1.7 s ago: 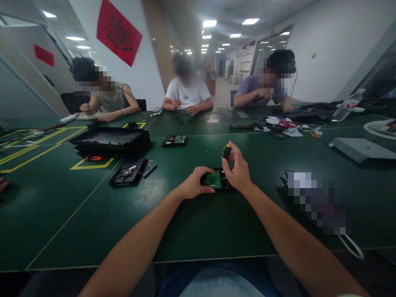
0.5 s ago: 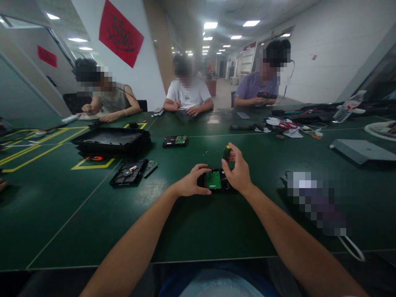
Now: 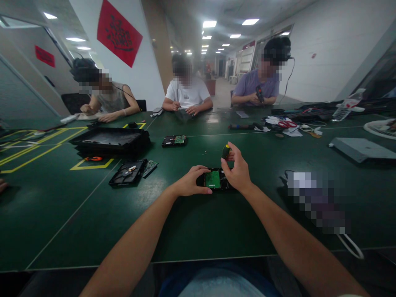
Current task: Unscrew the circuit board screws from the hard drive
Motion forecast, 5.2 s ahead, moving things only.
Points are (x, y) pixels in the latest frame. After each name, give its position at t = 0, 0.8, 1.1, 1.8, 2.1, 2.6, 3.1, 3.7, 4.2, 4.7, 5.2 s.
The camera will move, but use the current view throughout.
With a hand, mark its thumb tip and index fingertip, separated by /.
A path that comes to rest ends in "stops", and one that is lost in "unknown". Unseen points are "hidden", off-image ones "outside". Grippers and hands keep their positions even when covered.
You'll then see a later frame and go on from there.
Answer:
left hand: (210, 193)/(212, 171) (210, 194)/(212, 171) (210, 194)/(212, 171) (200, 163)/(197, 176) (213, 184)/(213, 168) (210, 191)/(213, 171) stops

